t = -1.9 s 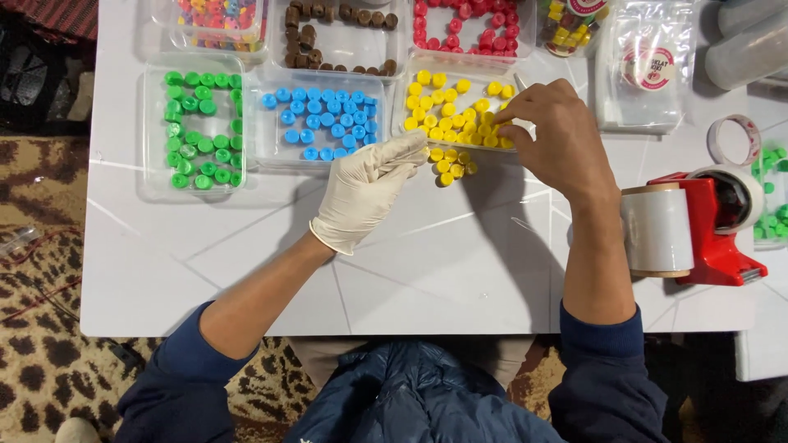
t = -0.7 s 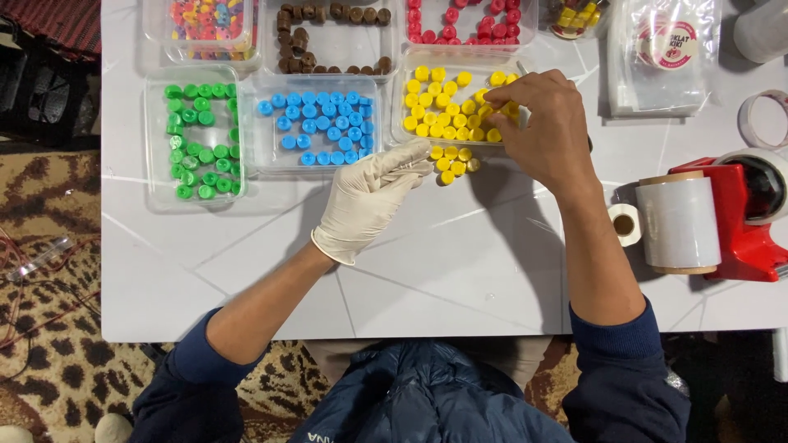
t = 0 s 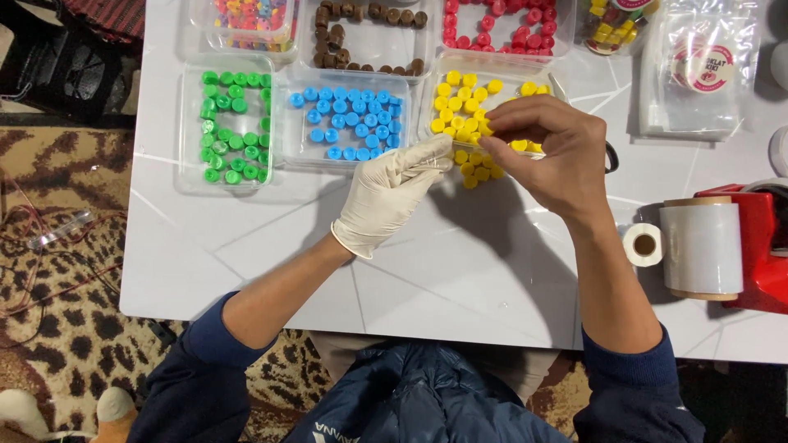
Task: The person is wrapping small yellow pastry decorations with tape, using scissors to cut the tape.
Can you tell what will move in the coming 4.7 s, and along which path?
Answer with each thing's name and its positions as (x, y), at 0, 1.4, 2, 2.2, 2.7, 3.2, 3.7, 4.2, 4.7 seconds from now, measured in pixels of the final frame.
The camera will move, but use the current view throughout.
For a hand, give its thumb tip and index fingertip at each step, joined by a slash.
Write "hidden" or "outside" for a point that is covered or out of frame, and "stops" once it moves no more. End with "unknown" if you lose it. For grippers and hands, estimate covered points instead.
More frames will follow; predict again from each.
small round yellow candy: (485, 127) (440, 161) (445, 168) (445, 172) (447, 166) (444, 162) stops
left hand: (443, 173)/(447, 139) (445, 167)/(445, 130) (448, 176)/(454, 135) (458, 175)/(449, 112) (462, 178)/(439, 105) (452, 178)/(438, 120) (450, 165)/(439, 115) (443, 162)/(431, 118) (443, 158)/(433, 117)
right hand: (484, 146)/(493, 128) (444, 185)/(457, 121) (447, 178)/(453, 121) (446, 181)/(454, 123) (450, 171)/(457, 122) (448, 165)/(458, 128) (460, 149)/(462, 123) (455, 160)/(465, 123) (446, 167)/(446, 150)

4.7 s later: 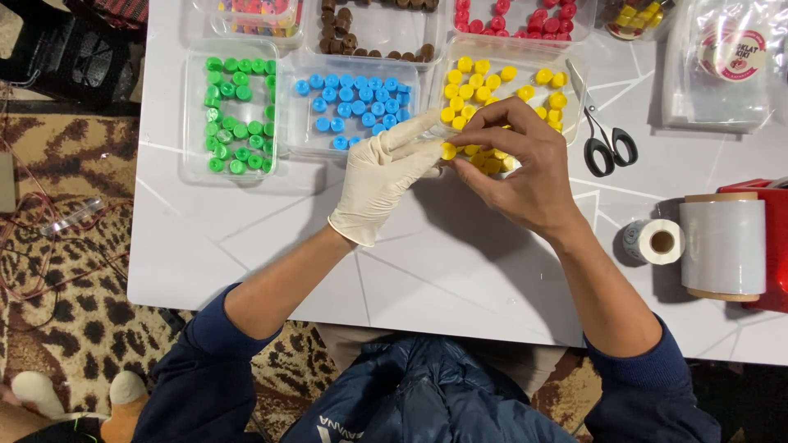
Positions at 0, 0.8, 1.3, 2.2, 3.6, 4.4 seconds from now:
left hand: (451, 150)/(441, 106) (433, 136)/(433, 109) (449, 161)/(438, 115) (466, 174)/(454, 120) (426, 144)/(437, 125) (432, 146)/(435, 126)
right hand: (454, 160)/(455, 141) (448, 161)/(452, 141) (452, 163)/(452, 138) (455, 159)/(458, 148) (445, 165)/(443, 152) (450, 176)/(435, 153)

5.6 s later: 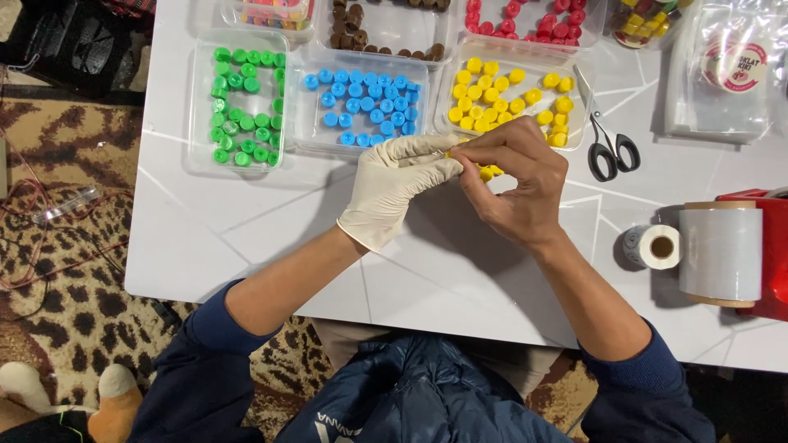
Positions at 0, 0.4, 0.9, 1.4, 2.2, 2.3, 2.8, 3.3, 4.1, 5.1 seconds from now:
small round yellow candy: (456, 153) (452, 151) (454, 150) (449, 151) (451, 148) (448, 147) (461, 155) (471, 139) (449, 139) (454, 150)
small piece of clear plastic film: (456, 150) (451, 149) (452, 145) (455, 153) (457, 149) (454, 149) (465, 153) (471, 140) (451, 140) (459, 153)
left hand: (460, 166)/(451, 139) (463, 160)/(453, 126) (464, 164)/(457, 116) (458, 157)/(452, 114) (454, 153)/(446, 132) (454, 152)/(445, 134) (451, 152)/(457, 140) (468, 159)/(460, 126) (448, 145)/(442, 126) (456, 155)/(451, 112)
right hand: (460, 159)/(454, 153) (456, 159)/(462, 144) (459, 152)/(459, 138) (451, 176)/(462, 134) (460, 154)/(465, 150) (456, 155)/(462, 157) (463, 154)/(461, 162) (472, 149)/(478, 141) (458, 157)/(457, 147) (451, 171)/(460, 129)

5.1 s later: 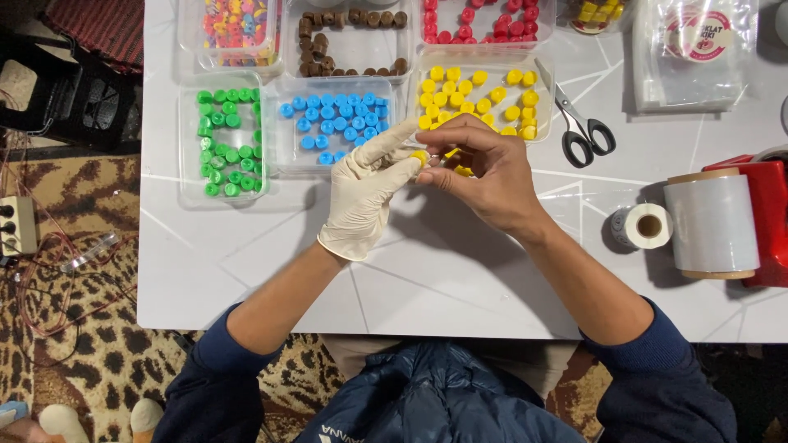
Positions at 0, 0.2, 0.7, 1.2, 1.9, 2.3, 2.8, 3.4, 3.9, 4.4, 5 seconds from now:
left hand: (423, 161)/(413, 121) (426, 166)/(413, 126) (415, 168)/(405, 130) (412, 161)/(402, 136) (425, 156)/(414, 134) (416, 155)/(413, 145) (419, 159)/(418, 149) (422, 160)/(421, 142) (425, 162)/(418, 141) (416, 156)/(408, 138) (418, 156)/(409, 141)
right hand: (417, 177)/(420, 137) (418, 165)/(419, 148) (424, 153)/(426, 148) (425, 152)/(423, 144) (421, 172)/(412, 144) (420, 169)/(414, 166) (430, 179)/(414, 170) (434, 173)/(417, 169) (430, 174)/(418, 167) (422, 162)/(420, 145) (422, 172)/(412, 171)

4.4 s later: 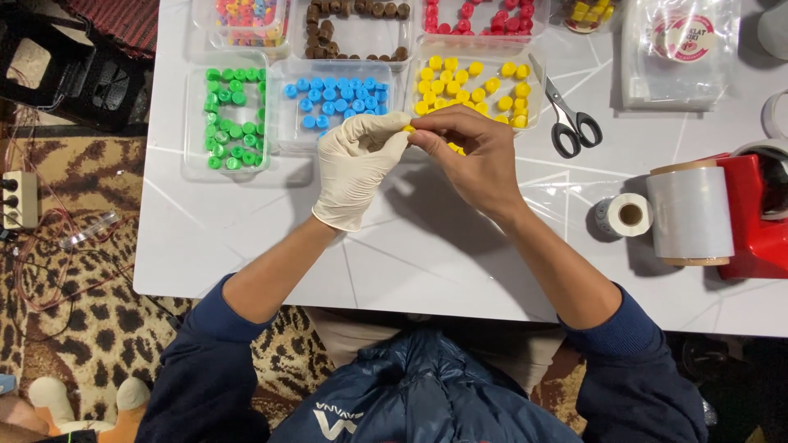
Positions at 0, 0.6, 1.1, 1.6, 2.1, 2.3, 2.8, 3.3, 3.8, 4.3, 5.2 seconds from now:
small round yellow candy: (409, 129) (406, 128) (411, 134) (405, 164) hidden hidden hidden hidden hidden hidden (426, 117)
small piece of clear plastic film: (409, 129) (406, 128) (411, 134) (398, 152) hidden hidden hidden hidden hidden hidden (426, 117)
left hand: (409, 132)/(403, 114) (412, 131)/(403, 117) (412, 136)/(408, 119) (404, 156)/(412, 103) (383, 169)/(396, 120) (378, 163)/(392, 126) unknown
right hand: (415, 137)/(414, 120) (414, 145)/(404, 141) (416, 154)/(413, 146) (410, 163)/(411, 143) (398, 163)/(397, 155) (400, 162)/(397, 155) (417, 154)/(412, 147) (409, 141)/(404, 144) (420, 124)/(408, 112) (437, 122)/(420, 113) (435, 116)/(428, 104)

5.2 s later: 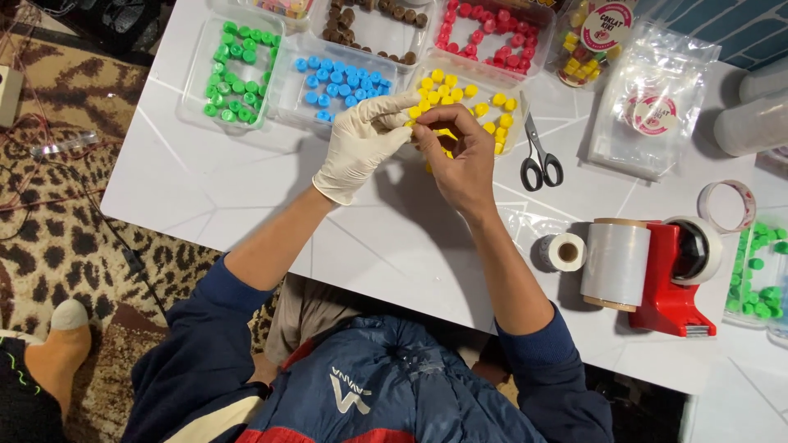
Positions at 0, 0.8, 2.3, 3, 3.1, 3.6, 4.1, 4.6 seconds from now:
left hand: (416, 130)/(414, 95) (409, 120)/(414, 98) (411, 127)/(410, 99) (418, 130)/(414, 102) (418, 130)/(415, 105) (421, 130)/(419, 111) (419, 130)/(414, 118) (421, 130)/(414, 118)

